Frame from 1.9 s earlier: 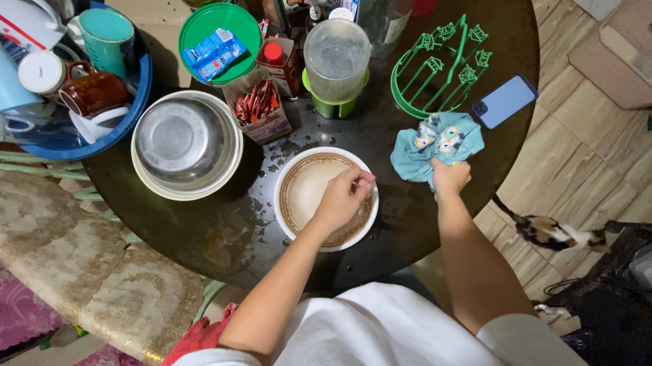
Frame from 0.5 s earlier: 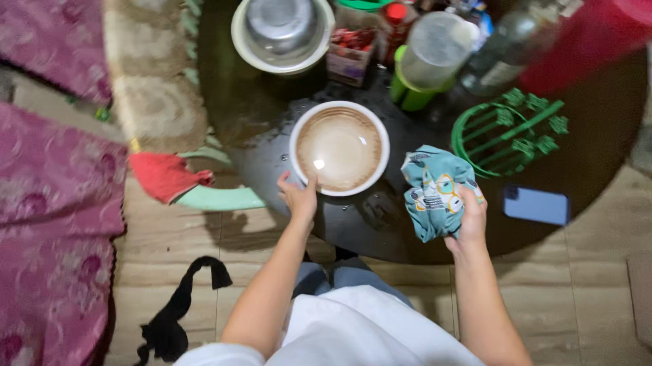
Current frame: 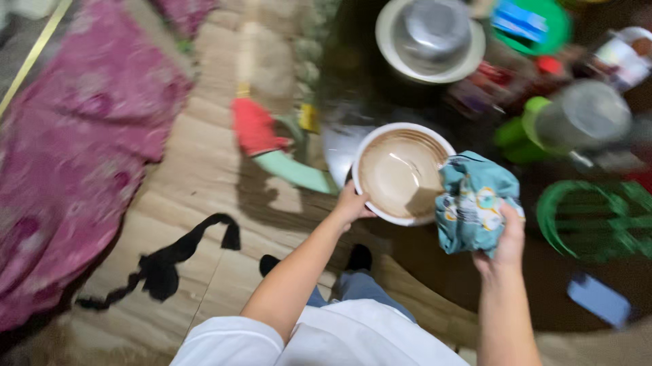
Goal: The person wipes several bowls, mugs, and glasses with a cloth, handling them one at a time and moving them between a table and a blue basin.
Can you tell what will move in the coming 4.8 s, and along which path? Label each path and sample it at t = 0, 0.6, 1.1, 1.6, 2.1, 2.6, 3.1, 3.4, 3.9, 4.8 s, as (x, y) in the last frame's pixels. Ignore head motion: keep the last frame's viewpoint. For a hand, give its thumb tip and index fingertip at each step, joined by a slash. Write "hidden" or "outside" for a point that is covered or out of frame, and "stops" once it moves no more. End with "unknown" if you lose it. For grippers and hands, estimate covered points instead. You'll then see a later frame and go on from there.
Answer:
white bowl with brown patterned interior: (404, 174) (197, 194) outside outside outside outside outside outside outside outside
teal printed cloth: (477, 203) (206, 136) outside outside outside outside outside outside outside (20, 186)
left hand: (369, 195)/(368, 182) (151, 241)/(148, 218) outside outside outside outside outside outside outside outside
right hand: (502, 203)/(490, 189) (225, 121)/(213, 112) outside outside outside outside outside outside outside (25, 164)/(25, 171)

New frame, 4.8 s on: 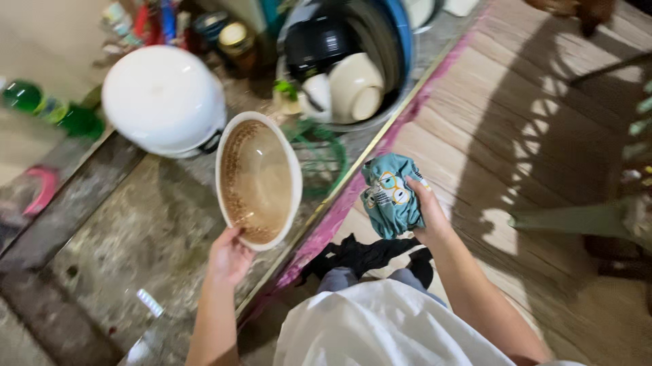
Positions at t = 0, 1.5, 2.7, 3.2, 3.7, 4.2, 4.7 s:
teal printed cloth: (392, 194) (445, 238) (626, 339) outside outside outside outside
left hand: (236, 227)/(245, 222) (265, 204)/(238, 200) (470, 215)/(476, 213) (507, 149)/(513, 150) outside outside outside
right hand: (409, 179)/(395, 182) (469, 228)/(449, 223) outside outside outside outside outside

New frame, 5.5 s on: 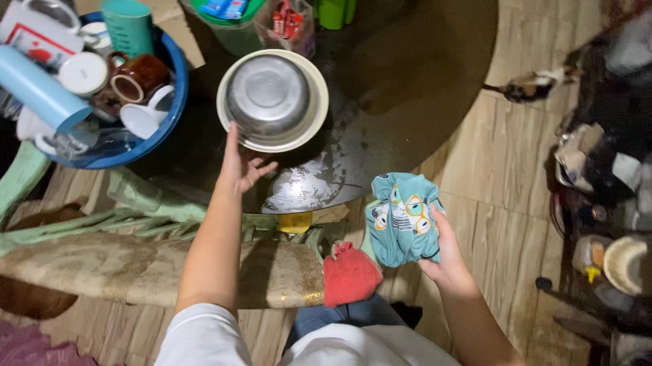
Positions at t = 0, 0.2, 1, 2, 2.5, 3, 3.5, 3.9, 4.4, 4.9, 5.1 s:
teal printed cloth: (403, 218) (414, 212) (452, 122) (485, 104) (484, 97) (426, 124) (351, 188) (327, 202) (312, 186) (283, 171) (212, 152)
stack of cream bowls topped by a steel bowl: (272, 100) (282, 105) (341, 76) (379, 26) (387, 1) (403, 7) stops
light blue plastic tumbler: (39, 89) (39, 89) (39, 89) (39, 89) (39, 89) (39, 89) (39, 89) (39, 89) (52, 117) (41, 117) (110, 162)
left hand: (231, 125)/(252, 131) (226, 117)/(254, 126) (294, 106)/(300, 109) (327, 77)/(338, 69) (343, 61)/(346, 70) (266, 149)/(269, 148) (196, 193)/(198, 188) (134, 156)/(127, 158) (46, 101)/(9, 100) (54, 119)/(26, 105) (184, 165)/(132, 137)
right hand: (434, 207)/(411, 201) (442, 199)/(419, 193) (480, 100)/(453, 101) (513, 87)/(489, 87) (496, 110)/(501, 81) (447, 101)/(422, 108) (371, 167)/(350, 172) (349, 183)/(328, 183) (333, 172)/(317, 173) (299, 165)/(299, 151) (221, 182)/(232, 145)

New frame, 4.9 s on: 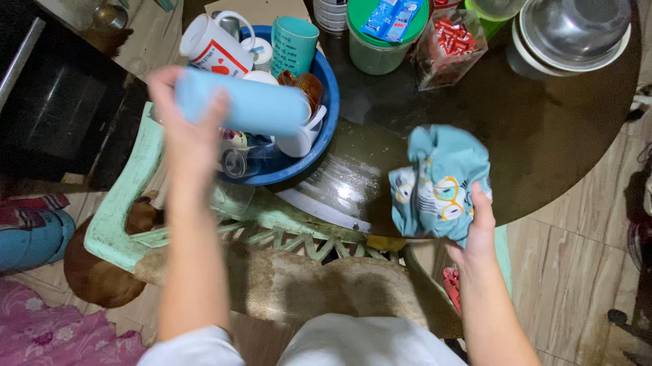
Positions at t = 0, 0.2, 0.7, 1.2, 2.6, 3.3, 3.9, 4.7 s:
teal printed cloth: (442, 185) (373, 157) (430, 147) (386, 161) (404, 161) (405, 150) (451, 152) (443, 175)
light blue plastic tumbler: (242, 104) (334, 165) (375, 183) (370, 176) (376, 188) (378, 197) (385, 199) (369, 193)
left hand: (225, 103)/(187, 83) (345, 168)/(305, 133) (362, 218)/(347, 189) (359, 210)/(352, 188) (356, 181)/(350, 152) (372, 194)/(355, 173) (381, 229)/(364, 177) (361, 219)/(353, 173)
right hand: (477, 183)/(457, 166) (379, 190)/(397, 152) (439, 147)/(432, 133) (381, 179)/(397, 144) (401, 159)/(398, 160) (392, 162)/(405, 149) (487, 149)/(467, 142) (447, 161)/(437, 165)

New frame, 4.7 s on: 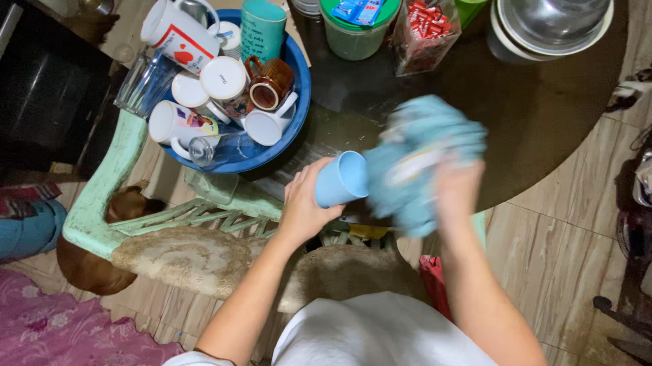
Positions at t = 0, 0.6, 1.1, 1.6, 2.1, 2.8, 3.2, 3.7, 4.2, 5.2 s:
teal printed cloth: (423, 163) (361, 218) (391, 231) (379, 197) (371, 247) (380, 240) (393, 198) (435, 187) (387, 201) (414, 218)
light blue plastic tumbler: (341, 179) (330, 216) (342, 193) (331, 188) (339, 195) (347, 181) (352, 172) (348, 154) (364, 150) (371, 71)
left hand: (340, 206)/(332, 159) (320, 236)/(338, 192) (334, 194)/(363, 179) (327, 209)/(342, 161) (315, 197)/(351, 181) (338, 191)/(371, 176) (337, 196)/(364, 152) (357, 178)/(349, 126) (353, 134)/(364, 136) (382, 93)/(361, 60)
right hand: (426, 148)/(419, 152) (374, 254)/(360, 235) (380, 227)/(374, 223) (388, 237)/(366, 202) (363, 247)/(349, 217) (377, 220)/(367, 200) (392, 221)/(380, 201) (453, 185)/(432, 167) (393, 182)/(375, 173) (416, 200)/(416, 190)

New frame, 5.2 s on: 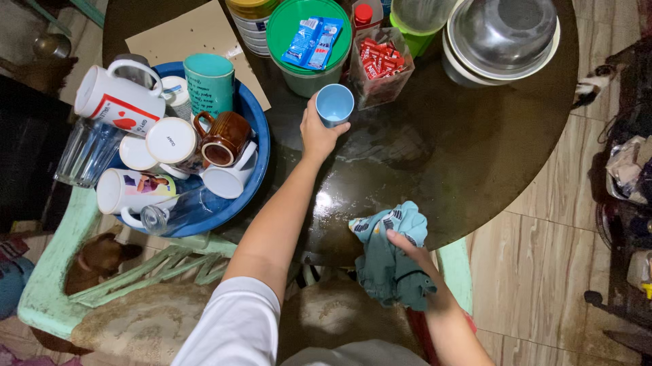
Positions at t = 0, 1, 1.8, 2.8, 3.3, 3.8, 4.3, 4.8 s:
teal printed cloth: (393, 252) (360, 262) (347, 233) (351, 248) (342, 248) (355, 241) (348, 228) (333, 248)
clear drinking glass: (178, 212) (182, 205) (224, 234) (289, 272) (300, 255) (303, 279) (298, 255) (288, 252)
left hand: (348, 125)/(321, 94) (200, 213)/(147, 194) (207, 253)/(189, 239) (295, 306)/(287, 291) (300, 299)/(299, 233) (289, 284)/(326, 257) (294, 256)/(299, 231) (260, 238)/(302, 232)
right hand: (393, 234)/(393, 220) (353, 240)/(347, 231) (357, 225)/(346, 207) (332, 240)/(327, 220) (317, 262)/(322, 241) (346, 264)/(331, 219) (349, 226)/(333, 216) (316, 253)/(324, 228)

